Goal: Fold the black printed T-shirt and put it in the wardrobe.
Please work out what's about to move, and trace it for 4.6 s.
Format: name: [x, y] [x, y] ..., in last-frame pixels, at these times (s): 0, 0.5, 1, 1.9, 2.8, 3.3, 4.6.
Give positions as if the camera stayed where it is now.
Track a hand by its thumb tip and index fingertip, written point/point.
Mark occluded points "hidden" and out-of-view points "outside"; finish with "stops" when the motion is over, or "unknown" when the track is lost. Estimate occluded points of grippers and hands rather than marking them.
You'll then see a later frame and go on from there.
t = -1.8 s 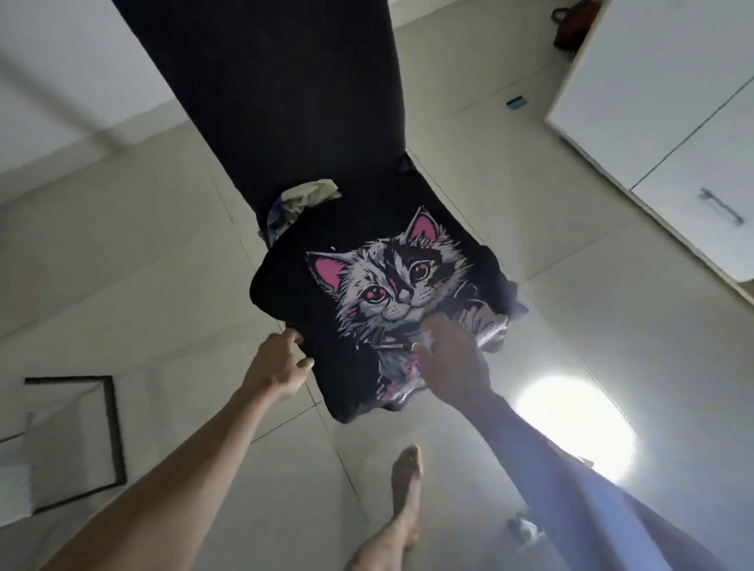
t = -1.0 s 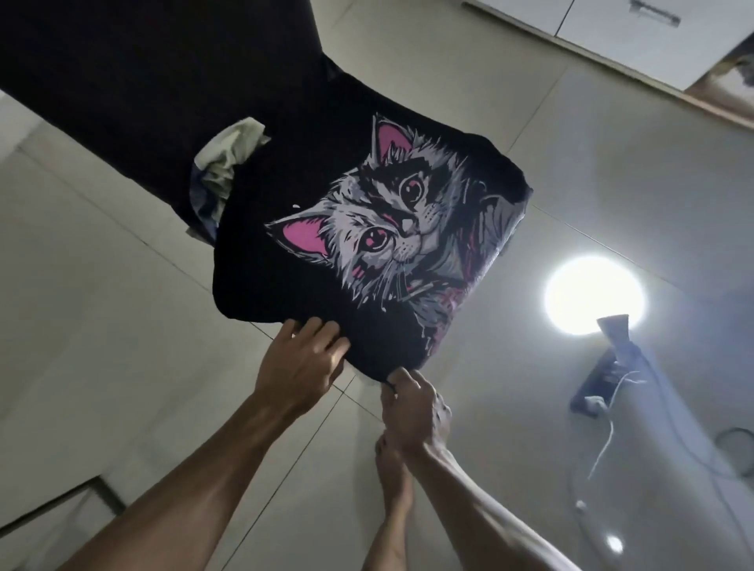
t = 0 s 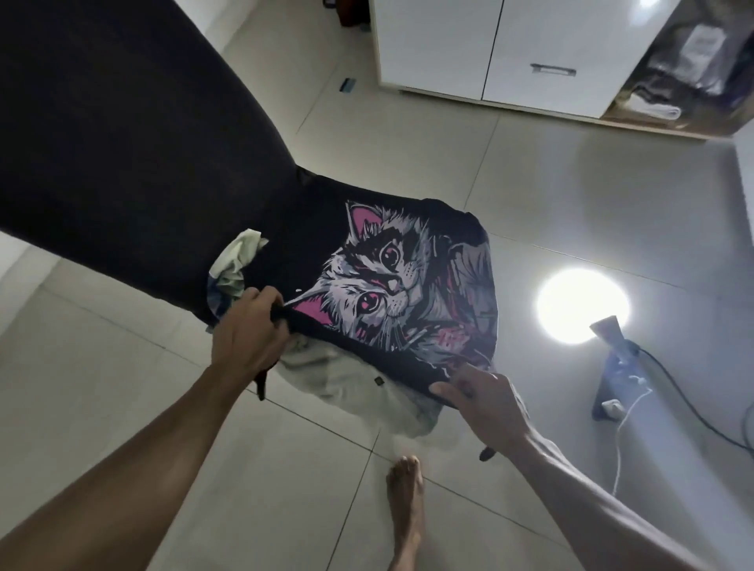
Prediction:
black printed T-shirt: [377, 283] [375, 268] [367, 268] [373, 266] [359, 266] [353, 264] [359, 265]
left hand: [277, 317]/[280, 307] [308, 230]/[321, 218] [296, 266]/[265, 253] [389, 276]/[374, 246] [262, 270]/[255, 278] [266, 257]/[259, 276] [241, 260]/[236, 285]
right hand: [433, 380]/[453, 391] [461, 281]/[467, 300] [469, 317]/[471, 321] [506, 301]/[501, 280] [326, 231]/[328, 232] [336, 198]/[342, 209] [339, 201]/[346, 217]

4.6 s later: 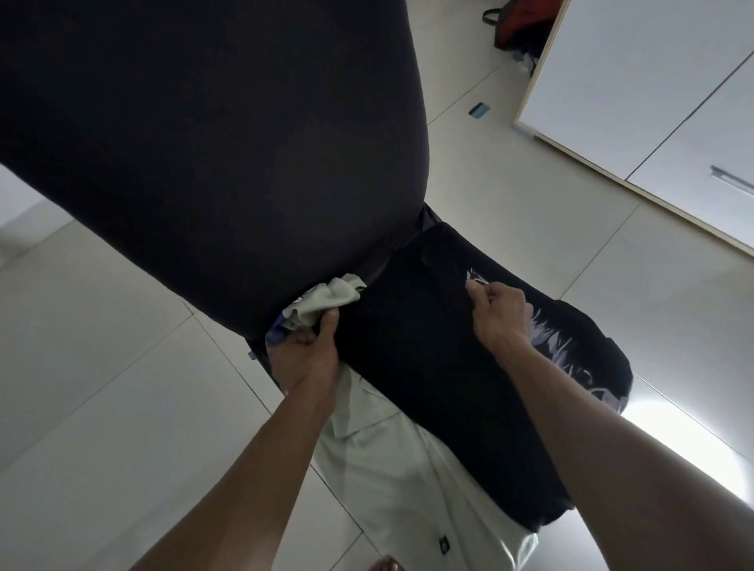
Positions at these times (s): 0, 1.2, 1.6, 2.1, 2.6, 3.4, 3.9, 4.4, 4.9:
black printed T-shirt: [471, 371] [473, 360] [473, 366] [475, 371] [480, 376] [484, 374] [450, 408] [455, 400] [470, 410]
left hand: [330, 306]/[312, 332] [391, 322]/[393, 308] [427, 361]/[438, 328] [383, 345]/[345, 356] [369, 332]/[338, 331] [362, 326]/[348, 323] [327, 388]/[266, 384] [433, 407]/[420, 381] [443, 413]/[429, 367]
right hand: [471, 275]/[468, 293] [456, 379]/[462, 369] [496, 434]/[496, 404] [514, 526]/[519, 503] [515, 508]/[519, 509] [551, 503]/[543, 493] outside [559, 529]/[548, 514] [583, 533]/[582, 492]

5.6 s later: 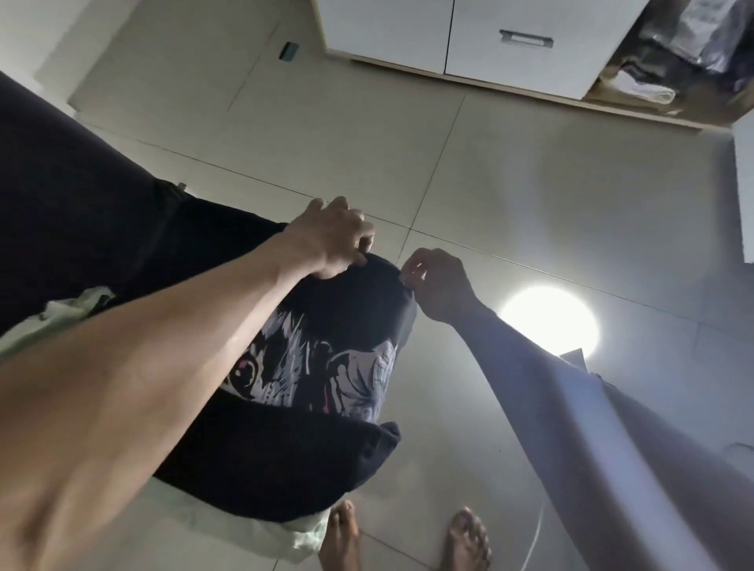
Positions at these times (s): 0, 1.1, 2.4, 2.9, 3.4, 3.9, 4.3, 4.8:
black printed T-shirt: [271, 371] [201, 414] [210, 380] [207, 373] [194, 391] [191, 392] [196, 394] [152, 410]
left hand: [369, 256]/[362, 250] [124, 286]/[117, 296] [117, 271]/[110, 256] [133, 281]/[131, 260] [130, 276]/[113, 245] [117, 463]/[126, 404] [88, 396]/[94, 381] [8, 421]/[10, 417]
right hand: [405, 276]/[402, 275] [426, 401]/[420, 394] [204, 301]/[218, 276] [215, 297]/[225, 287] [162, 323]/[179, 293] [127, 415]/[130, 416] [155, 409]/[143, 384] [116, 418]/[129, 416]

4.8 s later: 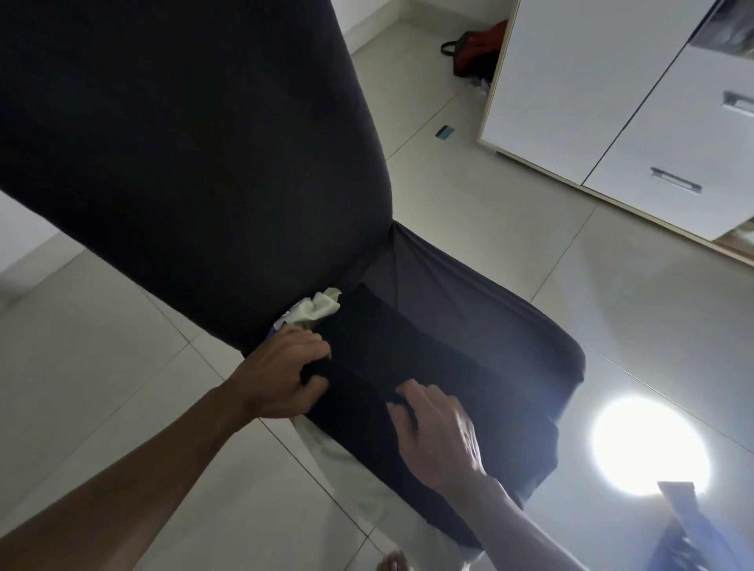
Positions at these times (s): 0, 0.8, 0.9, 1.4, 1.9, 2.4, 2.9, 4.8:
black printed T-shirt: [424, 406] [422, 408] [418, 408] [419, 408] [414, 414] [429, 430] [444, 441] [489, 464]
left hand: [319, 377]/[315, 374] [358, 331]/[348, 296] [348, 333]/[344, 301] [359, 336]/[350, 305] [418, 487]/[412, 526] [490, 517]/[483, 530] [543, 550]/[540, 561] [463, 515]/[459, 517]
right hand: [394, 402]/[397, 404] [419, 381]/[435, 373] [426, 386]/[440, 375] [460, 386]/[471, 385] [530, 417]/[534, 406] [550, 467]/[554, 444] [581, 510]/[577, 496] [536, 423]/[535, 420]

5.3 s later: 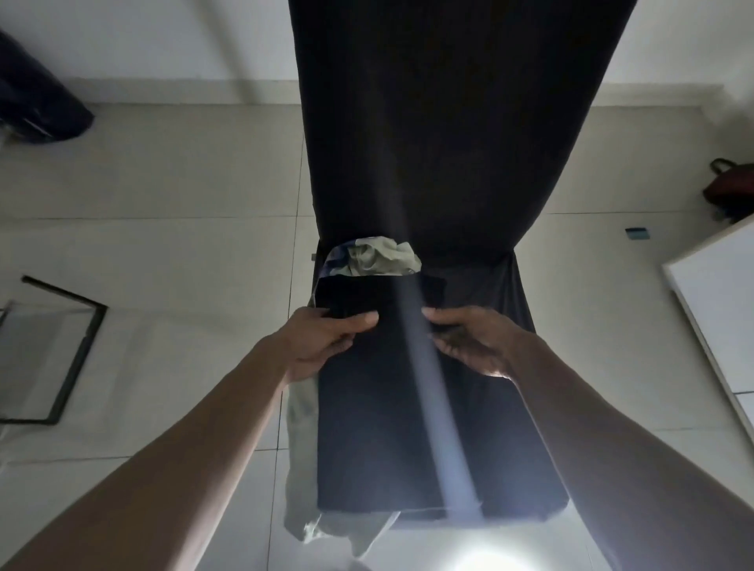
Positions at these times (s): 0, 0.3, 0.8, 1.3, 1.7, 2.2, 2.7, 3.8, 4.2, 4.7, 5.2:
black printed T-shirt: [389, 394] [392, 391] [388, 387] [390, 389] [403, 402] [405, 414] [425, 440] outside [486, 403] [430, 426] [424, 427]
left hand: [377, 323]/[366, 314] [344, 306]/[333, 298] [349, 280]/[331, 283] [344, 415]/[317, 425] [348, 473]/[334, 507] [351, 508]/[337, 510] [518, 460]/[455, 465] outside [353, 346]/[369, 358] [375, 431]/[344, 436] [340, 422]/[339, 429]
right hand: [415, 324]/[419, 320] [427, 313]/[435, 314] [433, 283]/[444, 292] [451, 395]/[466, 393] [477, 467]/[494, 492] [477, 500]/[482, 498] [456, 535]/[463, 548] [556, 495]/[552, 510] [609, 327]/[585, 346] [496, 437]/[501, 432] [498, 424]/[502, 433]

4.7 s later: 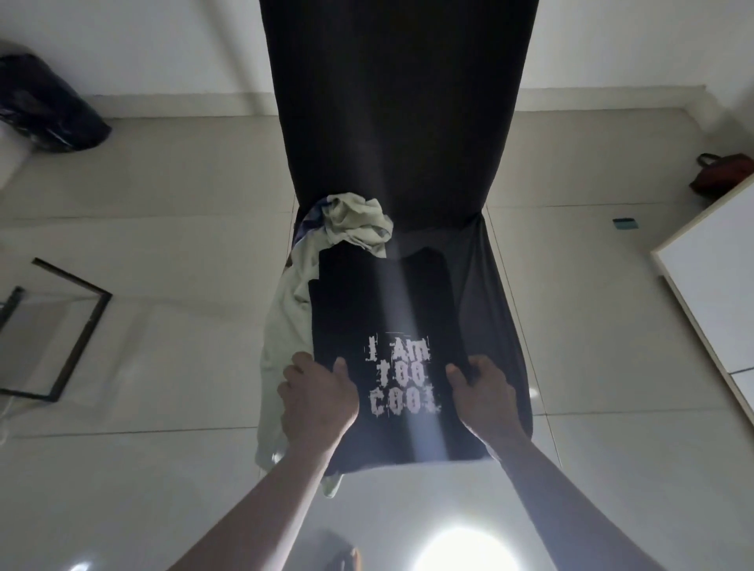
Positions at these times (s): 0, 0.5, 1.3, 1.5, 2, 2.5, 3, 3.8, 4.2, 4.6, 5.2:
black printed T-shirt: [391, 359] [384, 358] [387, 374] [385, 369] [375, 363] [612, 430] hidden hidden hidden hidden outside
left hand: [338, 361]/[310, 369] [304, 352]/[305, 361] [319, 425]/[316, 437] [329, 384]/[331, 417] [326, 337]/[334, 357] [563, 314]/[534, 303] unknown
right hand: [454, 367]/[462, 368] [457, 356]/[460, 365] [453, 405]/[465, 410] [452, 359]/[456, 396] [433, 334]/[426, 350] outside/[733, 335] unknown

